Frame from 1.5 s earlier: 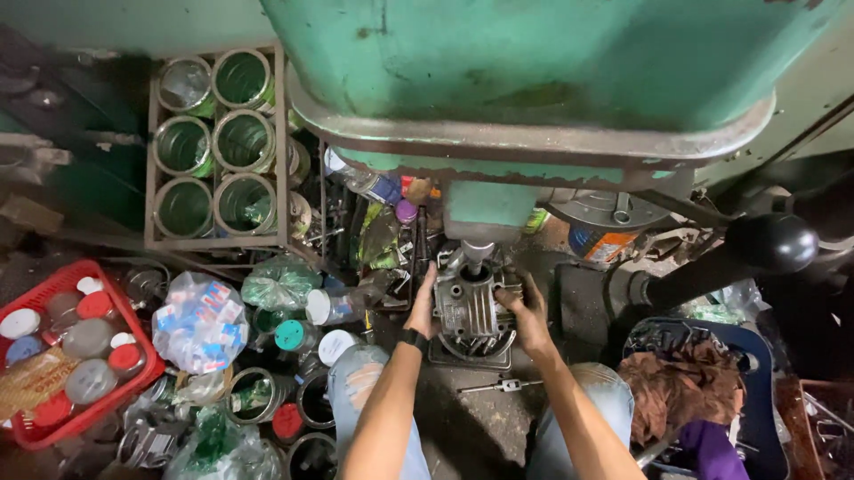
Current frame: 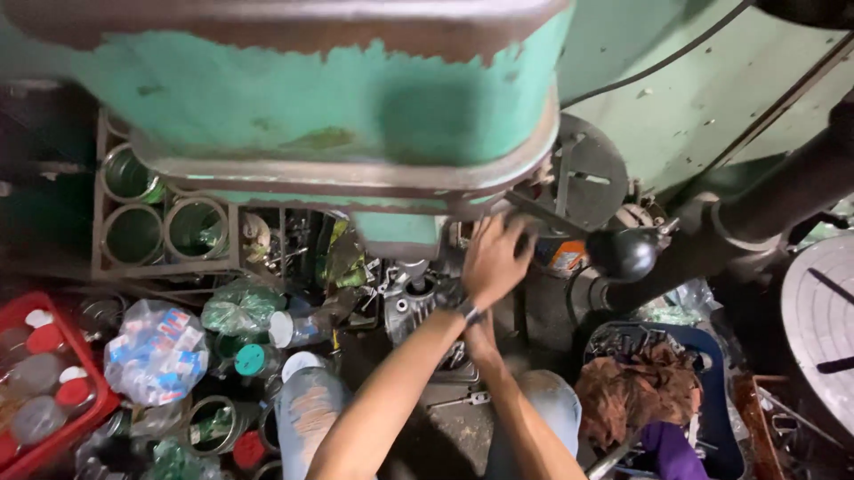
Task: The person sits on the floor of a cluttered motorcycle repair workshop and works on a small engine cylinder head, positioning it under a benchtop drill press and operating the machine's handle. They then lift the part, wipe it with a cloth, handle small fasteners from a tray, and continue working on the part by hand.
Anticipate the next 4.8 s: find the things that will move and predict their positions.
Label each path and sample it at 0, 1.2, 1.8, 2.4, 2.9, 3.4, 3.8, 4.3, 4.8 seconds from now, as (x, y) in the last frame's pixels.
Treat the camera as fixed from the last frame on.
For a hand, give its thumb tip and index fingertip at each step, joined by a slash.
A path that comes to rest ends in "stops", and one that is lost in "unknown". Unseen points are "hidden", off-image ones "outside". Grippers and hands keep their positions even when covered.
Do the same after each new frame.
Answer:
left hand: (535, 234)/(528, 221) (519, 242)/(518, 227) (383, 280)/(394, 274) (374, 278)/(386, 273) (372, 276)/(380, 278) (374, 274)/(384, 276) (373, 273)/(387, 275) (372, 277)/(382, 279) (369, 274)/(399, 276)
right hand: (452, 309)/(449, 298) (452, 308)/(447, 298) (450, 300)/(454, 281) (452, 300)/(460, 279) (447, 299)/(459, 277) (445, 300)/(453, 276) stops

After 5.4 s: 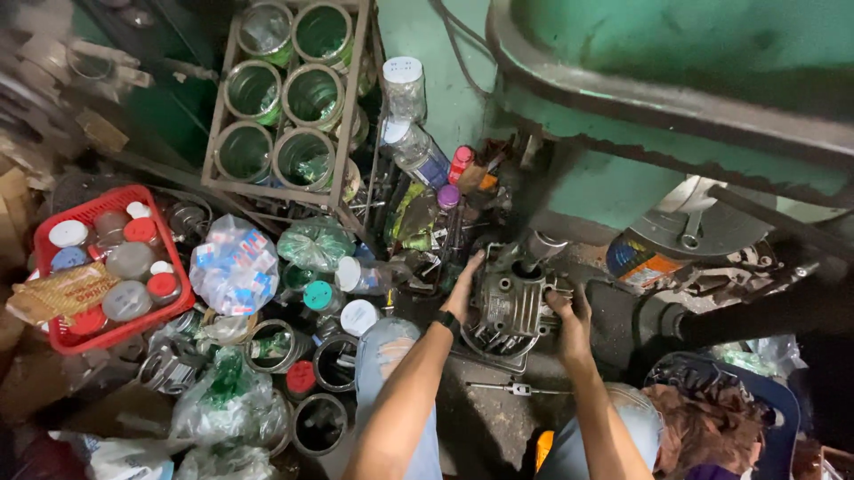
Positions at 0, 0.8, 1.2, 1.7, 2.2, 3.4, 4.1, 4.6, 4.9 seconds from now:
left hand: (479, 253)/(500, 259) (481, 254)/(480, 256) (481, 255)/(488, 255) (482, 256)/(485, 258) (484, 254)/(489, 255) (484, 253)/(508, 259) (485, 253)/(510, 263) stops

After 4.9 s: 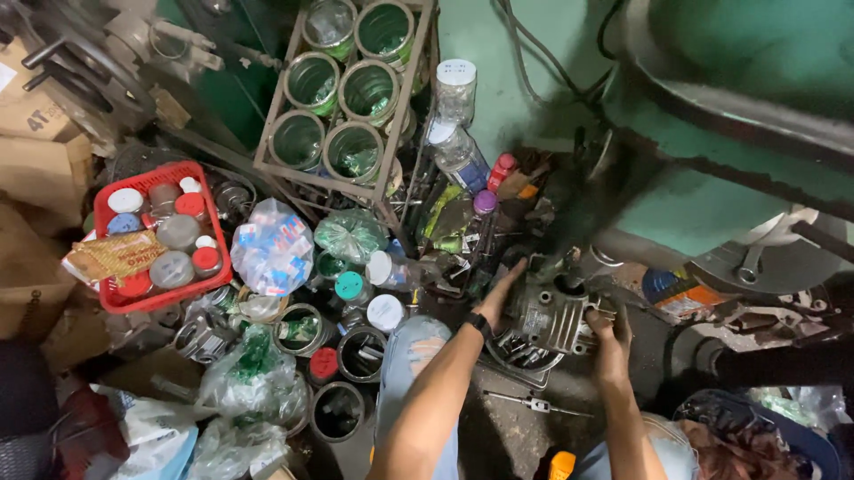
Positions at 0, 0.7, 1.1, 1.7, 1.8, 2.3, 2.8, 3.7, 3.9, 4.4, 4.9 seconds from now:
finned metal engine cylinder head: (555, 313) (550, 314) (549, 313) (549, 317) (548, 314) (545, 314) (543, 314) stops
left hand: (524, 262)/(548, 278) (518, 260)/(536, 269) (519, 259)/(542, 273) (520, 262)/(538, 271) (519, 262)/(539, 269) (516, 260)/(508, 264) (513, 261)/(531, 274) (514, 260)/(534, 273) (514, 261)/(537, 276) (512, 258)/(531, 273) (512, 259)/(537, 277)
right hand: (597, 313)/(601, 292) (593, 316)/(597, 293) (592, 314)/(599, 292) (591, 317)/(596, 294) (591, 317)/(597, 295) (588, 314)/(595, 291) (586, 314)/(593, 292) stops

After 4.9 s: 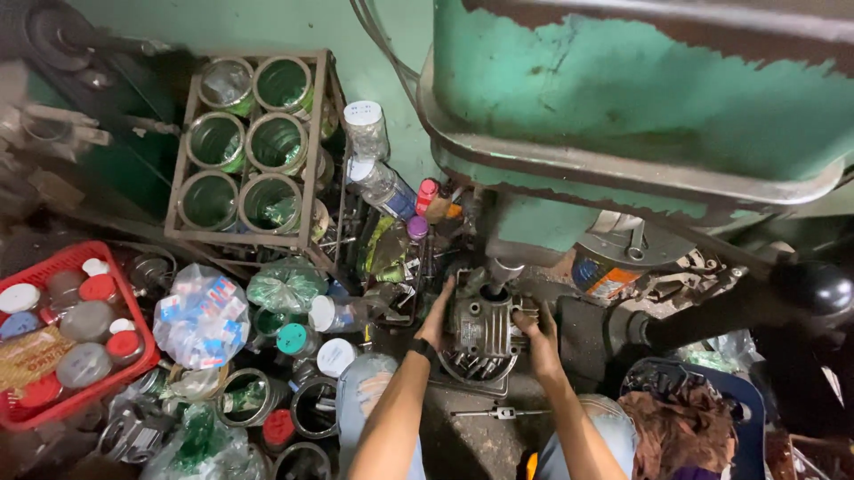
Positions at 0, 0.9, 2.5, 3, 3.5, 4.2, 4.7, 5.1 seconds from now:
long steel combination wrench: (638, 236) (638, 236) (638, 236) (638, 236) (638, 236) (659, 232) (620, 366) (552, 372)
left hand: (449, 279)/(478, 291) (449, 281)/(453, 284) (446, 286)/(454, 303) (456, 288)/(479, 286) (442, 295)/(463, 294) (467, 319)/(464, 312) (471, 321)/(474, 309) (470, 323)/(468, 321)
right hand: (519, 315)/(522, 291) (522, 315)/(527, 295) (519, 309)/(517, 292) (517, 354)/(515, 343) unknown

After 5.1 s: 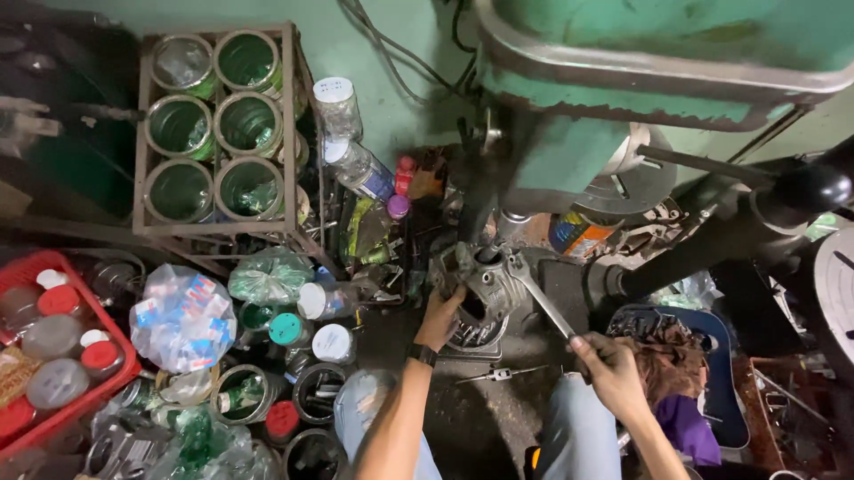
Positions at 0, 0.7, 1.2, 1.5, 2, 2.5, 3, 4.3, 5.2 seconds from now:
finned metal engine cylinder head: (480, 283) (476, 284) (471, 291) (457, 280) (441, 286) (428, 278) (450, 284) (459, 284) (453, 297)
long steel combination wrench: (554, 316) (543, 260) (541, 252) (536, 338) (391, 211) (426, 190) (514, 330) (527, 282) (528, 345)
left hand: (463, 290)/(460, 289) (452, 282)/(452, 278) (448, 283)/(449, 270) (449, 286)/(444, 277) (450, 284)/(442, 292) (447, 292)/(444, 287) (451, 288)/(444, 283) (458, 289)/(450, 284) (455, 296)/(449, 290)
right hand: (576, 341)/(571, 355) (558, 264)/(562, 265) (552, 259)/(557, 254) (538, 393)/(534, 346) (410, 216)/(416, 211) (429, 192)/(434, 191) (549, 329)/(527, 332) (554, 270)/(546, 276) (543, 338)/(534, 324)

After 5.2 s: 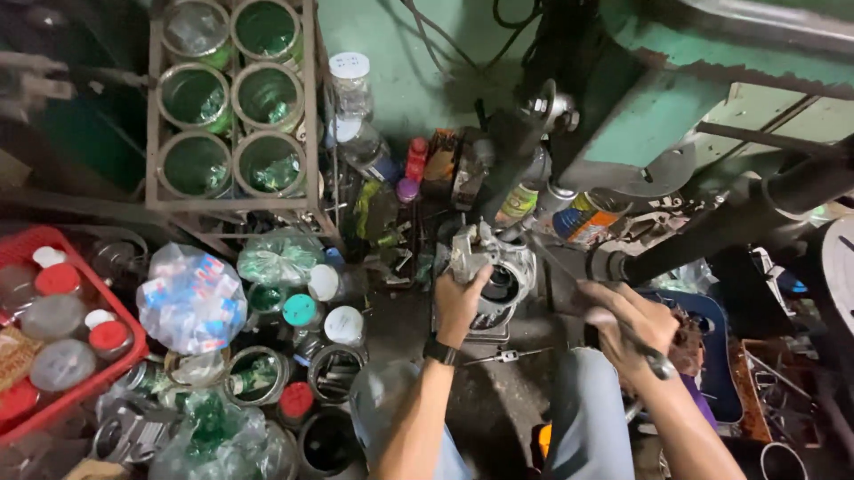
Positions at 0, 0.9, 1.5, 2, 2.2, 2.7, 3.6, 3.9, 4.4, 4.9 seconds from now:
finned metal engine cylinder head: (486, 269) (483, 276) (490, 286) (459, 358) (453, 355) (655, 313) (585, 356) (571, 347) (522, 341) (496, 363)
long steel combination wrench: (600, 307) (475, 194) (719, 325) (683, 164) (689, 155) stops
left hand: (489, 269)/(481, 263) (494, 276)/(485, 275) (480, 287)/(476, 284) (435, 366)/(432, 356) (433, 369)/(425, 356) (653, 403)/(627, 370) (615, 346)/(589, 288) (553, 325)/(535, 294) (475, 342)/(473, 327) (457, 358)/(466, 348)
right hand: (593, 307)/(583, 294) (460, 172)/(464, 171) (677, 340)/(674, 317) (652, 165)/(664, 144) (655, 192)/(652, 167) (697, 360)/(680, 282) (612, 345)/(570, 335) (639, 322)/(586, 318) (555, 375)/(533, 349) (704, 221)/(708, 215)

